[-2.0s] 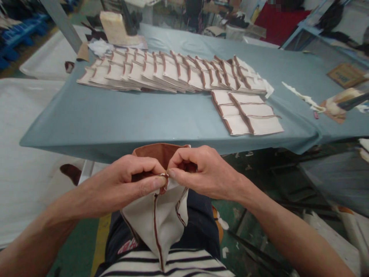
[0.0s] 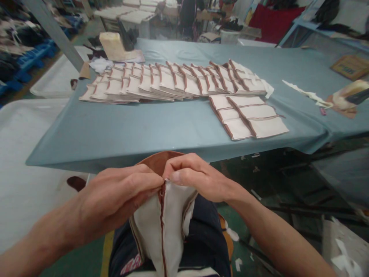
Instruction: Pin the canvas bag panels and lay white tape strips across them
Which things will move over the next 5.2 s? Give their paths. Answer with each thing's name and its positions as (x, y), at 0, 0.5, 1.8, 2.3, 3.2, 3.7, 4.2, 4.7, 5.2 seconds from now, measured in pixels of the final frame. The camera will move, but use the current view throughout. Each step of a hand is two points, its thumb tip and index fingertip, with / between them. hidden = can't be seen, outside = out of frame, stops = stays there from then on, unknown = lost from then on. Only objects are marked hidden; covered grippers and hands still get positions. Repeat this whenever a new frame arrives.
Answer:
cream canvas piece with brown lining: (163, 215) (156, 218) (146, 222) (153, 224) (158, 228) (162, 213) (146, 198) (160, 212) (162, 207)
left hand: (149, 186)/(156, 189) (147, 183)/(160, 186) (141, 196)/(157, 200) unknown
right hand: (170, 182)/(171, 190) (164, 189)/(180, 190) (151, 196)/(163, 197) (171, 185)/(167, 195) (152, 203)/(174, 208) (172, 172)/(185, 181) (183, 174)/(185, 184) (164, 181)/(180, 191) (162, 182)/(169, 191)

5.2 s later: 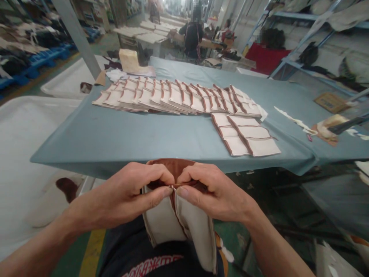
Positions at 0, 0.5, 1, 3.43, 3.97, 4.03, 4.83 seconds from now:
cream canvas piece with brown lining: (176, 212) (181, 210) (178, 213) (166, 190) (167, 202) (167, 202) (168, 197)
left hand: (167, 186)/(168, 196) (166, 192)/(170, 201) (165, 188)/(172, 193) (149, 200)/(148, 217) (159, 195)/(155, 205) (158, 196)/(156, 206) (158, 206)/(153, 218)
right hand: (177, 189)/(182, 198) (184, 189)/(183, 197) (177, 194)/(180, 197) (169, 207)/(174, 213) (169, 199)/(176, 207) (170, 200)/(173, 207) (170, 212)/(173, 212)

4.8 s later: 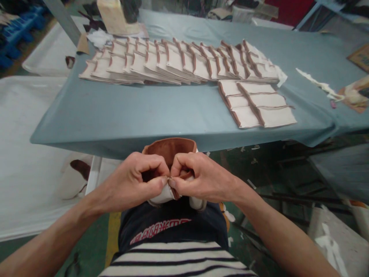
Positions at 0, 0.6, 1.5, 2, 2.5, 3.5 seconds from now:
cream canvas piece with brown lining: (170, 169) (170, 169) (183, 178) (185, 180) (192, 175) (188, 175)
left hand: (160, 178)/(156, 189) (164, 172)/(163, 179) (175, 176)/(179, 182) (179, 169)/(175, 180) (194, 195)/(190, 209) (184, 174)/(180, 188)
right hand: (173, 182)/(176, 182) (182, 170)/(184, 176) (182, 169)/(182, 176) (188, 163)/(191, 175) (208, 156)/(202, 163) (191, 167)/(193, 174)

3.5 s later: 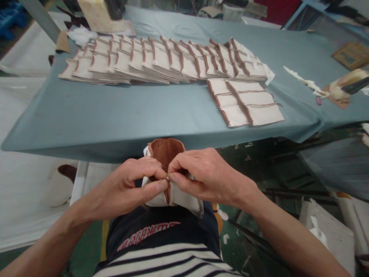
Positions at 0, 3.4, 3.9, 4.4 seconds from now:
cream canvas piece with brown lining: (169, 181) hidden hidden (190, 132)
white tape strip: (251, 58) (258, 41) (271, 31) outside
right hand: (173, 172)/(175, 179) (248, 67)/(252, 66) (255, 46)/(252, 53) (242, 55)/(240, 63)

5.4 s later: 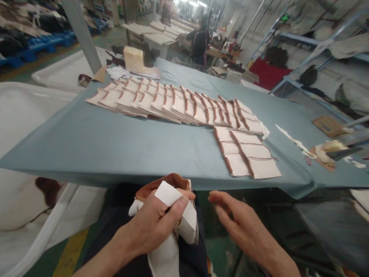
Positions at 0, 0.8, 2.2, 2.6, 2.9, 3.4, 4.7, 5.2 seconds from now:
cream canvas piece with brown lining: (164, 227) (160, 242) (146, 248) (140, 250) (149, 249) (173, 250) (163, 254) (161, 247)
white tape strip: (179, 206) (175, 219) (155, 225) (145, 231) (155, 227) (185, 221) (180, 223) (178, 225)
left hand: (184, 198)/(192, 198) (180, 232)/(183, 243) (138, 230)/(133, 223) (132, 237)/(132, 240) (140, 229)/(145, 235) (170, 223)/(176, 229) (168, 227)/(166, 226) (161, 219)/(161, 230)
right hand: (217, 206)/(208, 201) (177, 220)/(174, 217) (154, 216)/(156, 228) (142, 227)/(145, 239) (154, 223)/(153, 227) (182, 212)/(180, 217) (173, 210)/(174, 217) (168, 213)/(173, 214)

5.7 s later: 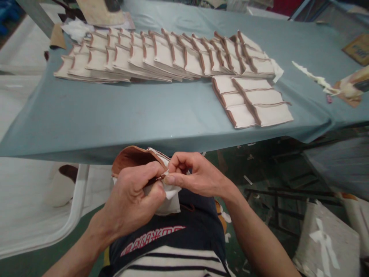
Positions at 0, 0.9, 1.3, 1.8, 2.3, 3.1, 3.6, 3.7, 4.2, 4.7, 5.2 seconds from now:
cream canvas piece with brown lining: (147, 175) (155, 194) (157, 206) (149, 205) (150, 206) (153, 204) (150, 205) (151, 206) (151, 198) (141, 207) (131, 220)
white tape strip: (170, 189) (170, 183) (159, 200) (160, 196) (158, 198) (159, 205) (159, 207) (159, 207) (154, 221) (151, 239) (146, 232)
left hand: (158, 180)/(161, 194) (154, 173)/(154, 188) (144, 179)/(149, 189) (143, 172)/(147, 182) (144, 176)/(146, 180) (143, 188)/(163, 192) (143, 181)/(149, 194) (147, 184)/(145, 199) (152, 198)/(137, 211) (148, 214)/(125, 229) (136, 221)/(132, 216)
right hand: (156, 184)/(172, 179) (176, 152)/(178, 143) (153, 181)/(181, 177) (150, 173)/(174, 172) (161, 178)/(169, 182) (160, 186)/(165, 188) (168, 191)/(170, 196) (167, 190)/(169, 197) (163, 198)/(164, 207) (142, 221)/(161, 222) (148, 207)/(148, 216)

